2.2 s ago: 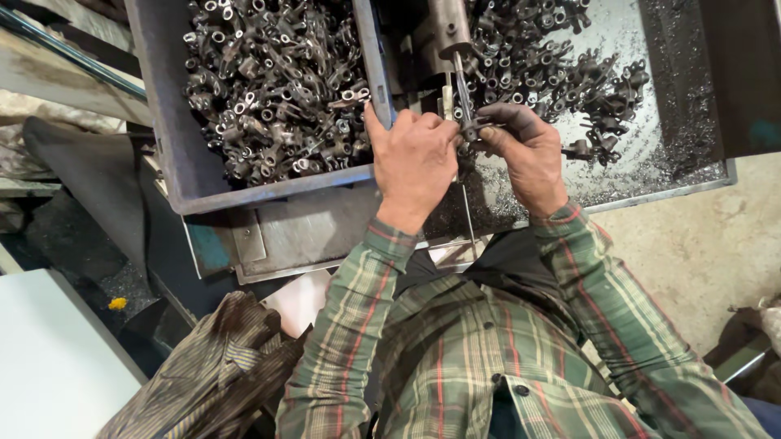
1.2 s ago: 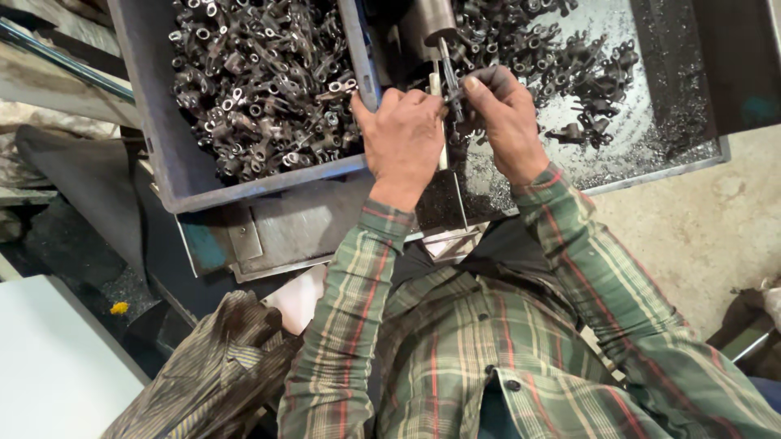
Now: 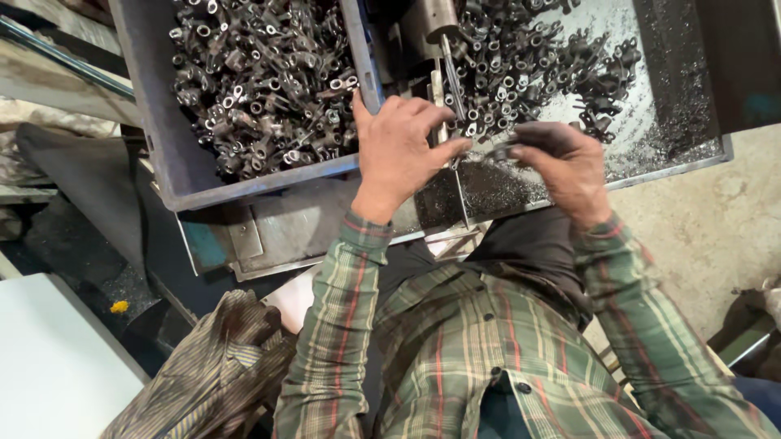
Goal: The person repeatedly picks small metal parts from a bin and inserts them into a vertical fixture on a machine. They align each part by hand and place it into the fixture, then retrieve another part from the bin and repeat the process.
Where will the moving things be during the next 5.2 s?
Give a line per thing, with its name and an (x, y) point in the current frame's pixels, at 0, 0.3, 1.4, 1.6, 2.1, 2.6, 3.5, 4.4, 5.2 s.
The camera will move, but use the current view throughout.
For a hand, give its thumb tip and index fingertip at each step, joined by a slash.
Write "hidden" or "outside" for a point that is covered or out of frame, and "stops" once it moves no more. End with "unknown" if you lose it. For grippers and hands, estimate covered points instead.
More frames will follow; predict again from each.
small dark metal rocker arm: (498, 152) (463, 121) (455, 99) (459, 106) (364, 61) hidden hidden hidden hidden
small dark metal rocker arm: hidden (570, 136) (570, 136) (570, 136) (574, 135) (500, 141) (462, 102) hidden hidden
small dark metal rocker arm: hidden hidden hidden hidden hidden hidden hidden (484, 149) (463, 127)
left hand: (466, 143)/(446, 121) (454, 132)/(448, 127) (434, 116)/(440, 112) (438, 111)/(437, 106) (354, 88)/(359, 74) (469, 141)/(454, 112) (443, 117)/(446, 111) (436, 128)/(432, 124) (459, 140)/(444, 124)
right hand: (520, 150)/(520, 131) (484, 123)/(482, 102) (474, 88)/(456, 121) (470, 82)/(453, 113) (569, 138)/(579, 122) (526, 127)/(516, 141) (477, 67)/(464, 102) (511, 136)/(506, 158) (487, 106)/(479, 123)

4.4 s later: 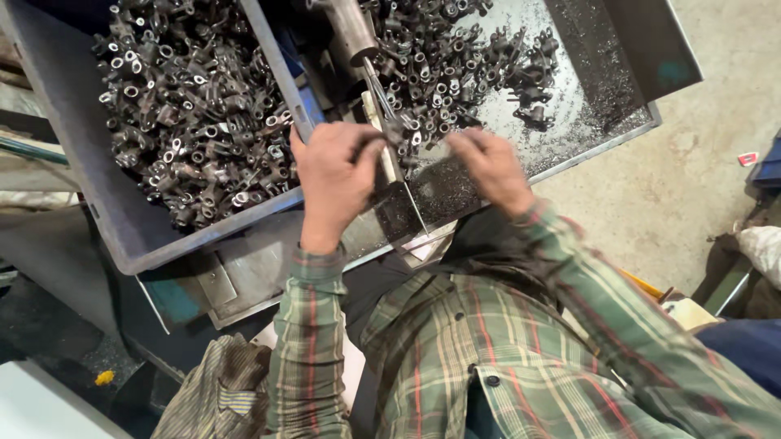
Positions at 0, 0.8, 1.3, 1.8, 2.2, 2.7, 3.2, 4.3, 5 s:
small dark metal rocker arm: (434, 154) (406, 138) (396, 120) (396, 116) (380, 114) (245, 96) hidden hidden hidden
small dark metal rocker arm: hidden hidden hidden hidden hidden (527, 75) (511, 86) (406, 139) (403, 129)
left hand: (377, 144)/(372, 142) (404, 151)/(386, 138) (379, 139)/(382, 135) (376, 129)/(379, 122) (372, 126)/(370, 130) (260, 113)/(269, 103) (413, 150)/(374, 108) (393, 147)/(383, 112) (383, 136)/(380, 129)
right hand: (456, 137)/(457, 159) (425, 114)/(422, 131) (401, 101)/(416, 142) (400, 84)/(388, 113) (387, 93)/(385, 132) (515, 86)/(532, 62) (512, 86)/(515, 81) (420, 136)/(416, 119) (421, 127)/(419, 111)

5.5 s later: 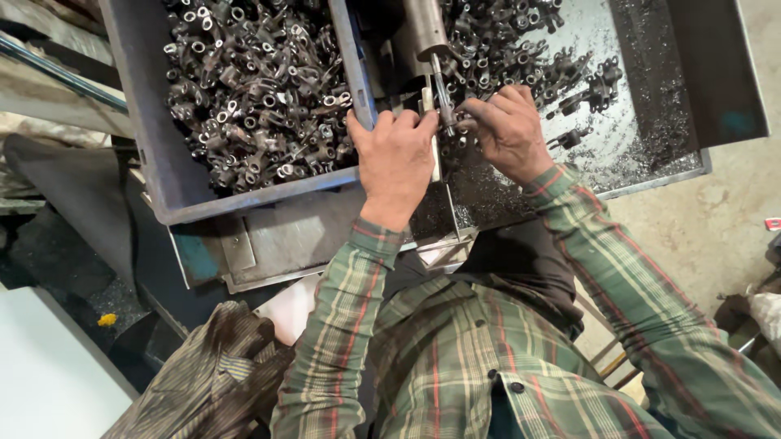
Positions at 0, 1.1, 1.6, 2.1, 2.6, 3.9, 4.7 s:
small dark metal rocker arm: (448, 126) (396, 97) hidden hidden hidden hidden hidden
small dark metal rocker arm: (567, 139) (530, 141) (481, 152) (453, 134) (447, 112) hidden hidden
small dark metal rocker arm: hidden hidden hidden hidden hidden (594, 80) (457, 134)
left hand: (426, 131)/(430, 115) (405, 132)/(400, 120) (457, 168)/(436, 142) (440, 146)/(436, 141) (429, 134)/(432, 118) (357, 107)/(353, 89) (448, 152)/(441, 143)
right hand: (463, 122)/(467, 104) (523, 158)/(530, 137) (506, 156)/(504, 141) (472, 137)/(472, 123) (464, 117)/(464, 100) (589, 104)/(585, 91) (477, 136)/(474, 119)

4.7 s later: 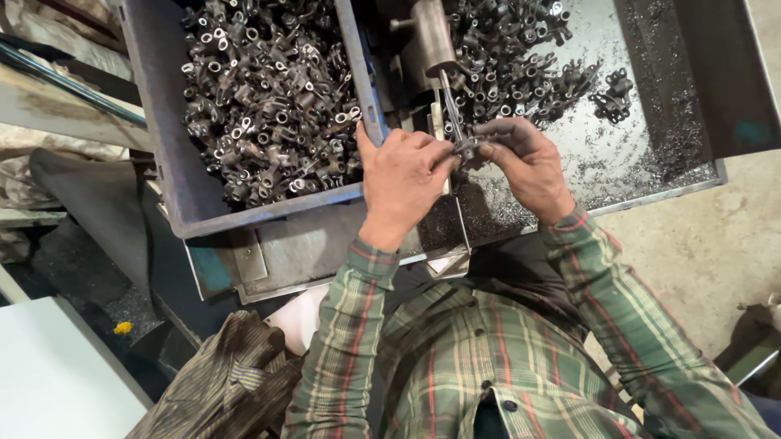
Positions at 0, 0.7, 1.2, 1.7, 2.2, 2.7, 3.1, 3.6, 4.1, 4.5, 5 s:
small dark metal rocker arm: (466, 145) (459, 133) (455, 127) (450, 135) (340, 102) hidden hidden hidden hidden hidden hidden
small dark metal rocker arm: hidden hidden hidden hidden (619, 118) (472, 162) (462, 144) (456, 128) (455, 128) (460, 169) hidden
left hand: (457, 163)/(450, 154) (439, 150)/(442, 143) (433, 143)/(439, 130) (437, 145)/(438, 141) (347, 120)/(348, 103) (457, 169)/(448, 156) (440, 156)/(444, 151) (432, 145)/(439, 134) (436, 137)/(436, 138) (443, 168)/(440, 165) (347, 113)/(347, 97)
right hand: (486, 147)/(483, 131) (478, 138)/(478, 122) (469, 116)/(472, 114) (460, 121)/(464, 123) (607, 123)/(630, 112) (497, 162)/(494, 147) (480, 144)/(477, 127) (475, 129)/(473, 113) (473, 128)/(472, 112) (475, 173)/(476, 155) (613, 103)/(642, 103)

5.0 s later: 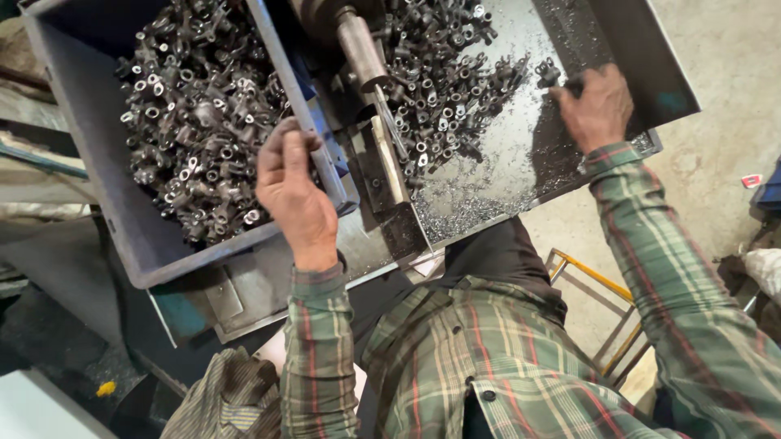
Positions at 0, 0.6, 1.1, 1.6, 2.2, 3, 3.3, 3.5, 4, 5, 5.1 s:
small dark metal rocker arm: (549, 74) (427, 161) (411, 160) (410, 150) (406, 140) (411, 158) (366, 141) hidden hidden hidden hidden
small dark metal rocker arm: hidden hidden hidden hidden hidden hidden hidden (514, 98) (454, 158) (414, 147) (413, 145)
left hand: (292, 138)/(290, 123) (424, 183)/(386, 133) (411, 177)/(391, 156) (404, 163)/(392, 153) (401, 152)/(391, 141) (402, 172)/(394, 163) (372, 163)/(364, 156) (270, 143)/(283, 131) (424, 172)/(395, 154) (402, 162)/(394, 154) (399, 159)/(393, 152)
right hand: (554, 89)/(580, 86) (453, 154)/(455, 141) (440, 157)/(450, 147) (434, 145)/(445, 138) (433, 135)/(446, 128) (434, 155)/(446, 151) (481, 157)/(480, 140) (506, 113)/(507, 84) (481, 152)/(476, 141) (434, 141)/(441, 132) (434, 139)/(440, 131)

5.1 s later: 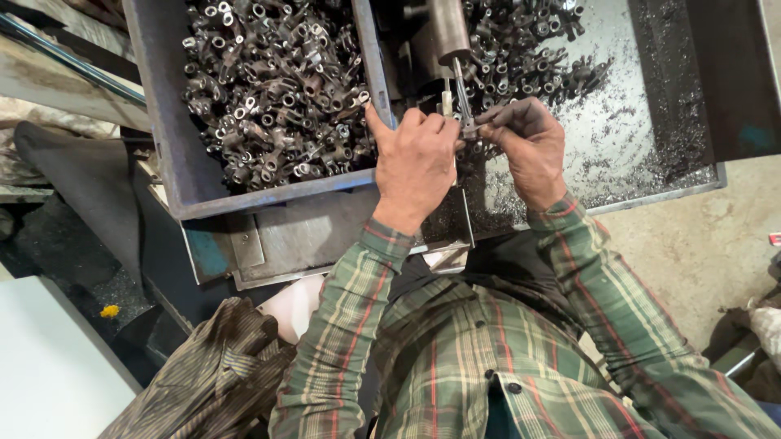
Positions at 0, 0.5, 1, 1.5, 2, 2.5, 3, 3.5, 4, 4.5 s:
small dark metal rocker arm: (470, 130) (464, 123) (463, 120) (403, 79) hidden hidden hidden hidden hidden hidden
small dark metal rocker arm: hidden hidden hidden hidden (543, 147) (468, 144) (467, 136) (466, 130) stops
left hand: (453, 142)/(449, 133) (452, 136)/(446, 128) (448, 130)/(442, 128) (396, 111)/(398, 101) (442, 131)/(431, 123) (459, 156)/(451, 145) (459, 146)/(451, 140) (447, 138)/(449, 123) (444, 134)/(447, 128) (443, 133)/(445, 124)
right hand: (491, 129)/(499, 122) (484, 123)/(494, 116) (481, 120)/(491, 112) (539, 150)/(547, 137) (536, 148)/(545, 144) (485, 141)/(482, 134) (487, 133)/(485, 127) (482, 125)/(482, 117) stops

